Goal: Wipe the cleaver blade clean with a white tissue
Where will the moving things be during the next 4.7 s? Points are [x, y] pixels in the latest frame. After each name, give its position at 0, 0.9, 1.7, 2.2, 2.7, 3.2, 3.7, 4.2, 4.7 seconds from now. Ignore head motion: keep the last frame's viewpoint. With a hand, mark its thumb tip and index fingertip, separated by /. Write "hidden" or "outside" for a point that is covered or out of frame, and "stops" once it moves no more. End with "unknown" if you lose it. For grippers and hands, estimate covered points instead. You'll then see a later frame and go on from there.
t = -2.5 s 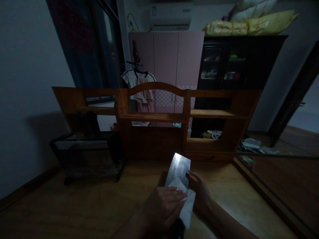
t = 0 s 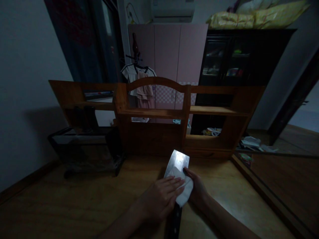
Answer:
steel cleaver with black handle: [176, 181] [172, 190] [169, 196] [166, 201] [166, 200] [172, 185] stops
white tissue: [181, 187] [172, 175] [168, 167] [174, 171] [165, 166] [176, 179] [174, 176] [173, 182] [173, 185]
left hand: [176, 200]/[187, 189] [171, 184]/[179, 173] [168, 178]/[173, 165] [172, 181]/[179, 167] [163, 173]/[168, 163] [173, 187]/[182, 176] [171, 186]/[180, 174] [168, 187]/[179, 182] [169, 194]/[179, 183]

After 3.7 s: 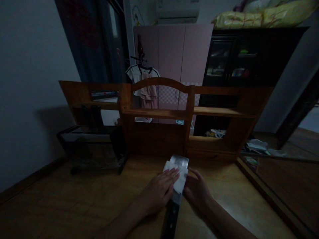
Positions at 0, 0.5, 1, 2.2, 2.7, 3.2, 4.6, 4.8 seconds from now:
white tissue: [176, 177] [175, 183] [175, 186] [182, 199] [165, 192] [167, 180] [175, 173] [175, 172]
left hand: [173, 187]/[182, 175] [170, 188]/[181, 183] [171, 195]/[181, 184] [179, 199]/[189, 198] [162, 178]/[167, 194] [162, 176]/[171, 181] [173, 183]/[179, 170] [173, 183]/[179, 169]
right hand: [188, 170]/[183, 171] [188, 170]/[182, 171] [183, 171]/[176, 173] [183, 171]/[177, 176] [183, 171]/[179, 172] [184, 171]/[178, 170] [182, 176]/[177, 171] [183, 177]/[177, 172]

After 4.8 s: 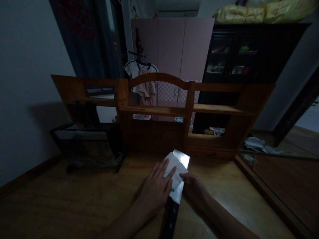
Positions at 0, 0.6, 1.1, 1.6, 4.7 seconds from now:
left hand: [172, 181]/[178, 167] [172, 181]/[179, 168] [172, 183]/[180, 171] [174, 186]/[182, 172] [165, 169]/[170, 161]
right hand: [181, 175]/[176, 170] [181, 177]/[176, 170] [181, 177]/[176, 171] [181, 177]/[177, 170] [183, 171]/[182, 176]

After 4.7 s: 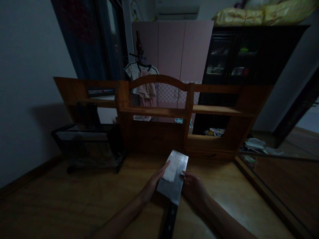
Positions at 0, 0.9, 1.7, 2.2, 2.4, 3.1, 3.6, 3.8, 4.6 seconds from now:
steel cleaver with black handle: [172, 184] [172, 184] [172, 184] [172, 184] [172, 185] [170, 195] stops
white tissue: [170, 169] [169, 168] [170, 170] [170, 171] [169, 174] [169, 173] [173, 176] [170, 172] [169, 171]
left hand: [165, 170]/[170, 162] [162, 170]/[169, 161] [159, 166]/[170, 163] [167, 173]/[172, 163] [174, 185]/[180, 171] [171, 182]/[175, 169] [175, 186]/[182, 174] [171, 181]/[176, 168] [169, 181]/[171, 166]
right hand: [182, 172]/[182, 177] [182, 172]/[181, 174] [182, 172]/[177, 171] [182, 172]/[180, 174] [182, 171]/[181, 174] [179, 171]/[175, 180] [177, 179]/[172, 176] unknown

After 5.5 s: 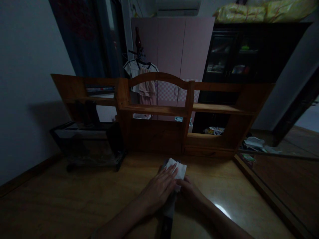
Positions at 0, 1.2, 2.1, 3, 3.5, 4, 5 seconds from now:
steel cleaver with black handle: [168, 195] [168, 195] [168, 195] [168, 195] [170, 187] [171, 184] [171, 185]
white tissue: [175, 173] [176, 177] [167, 169] [173, 173] [179, 186] [175, 183] [175, 181]
left hand: [175, 184]/[181, 170] [176, 187]/[183, 173] [167, 176]/[171, 164] [174, 184]/[178, 169] [179, 196]/[188, 181] [176, 186]/[182, 176] [176, 188]/[181, 174]
right hand: [175, 181]/[171, 176] [177, 179]/[172, 173] [177, 177]/[172, 179] [178, 177]/[172, 174] [183, 169]/[176, 172] [188, 166]/[180, 168] [186, 167]/[180, 168]

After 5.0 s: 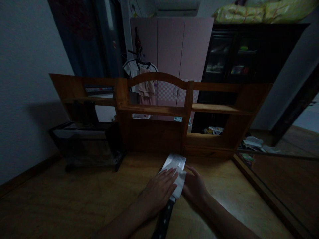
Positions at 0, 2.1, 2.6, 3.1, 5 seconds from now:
white tissue: [174, 181] [175, 203] [170, 188] [167, 177] [176, 183]
left hand: [176, 188]/[181, 174] [177, 194]/[183, 199] unknown

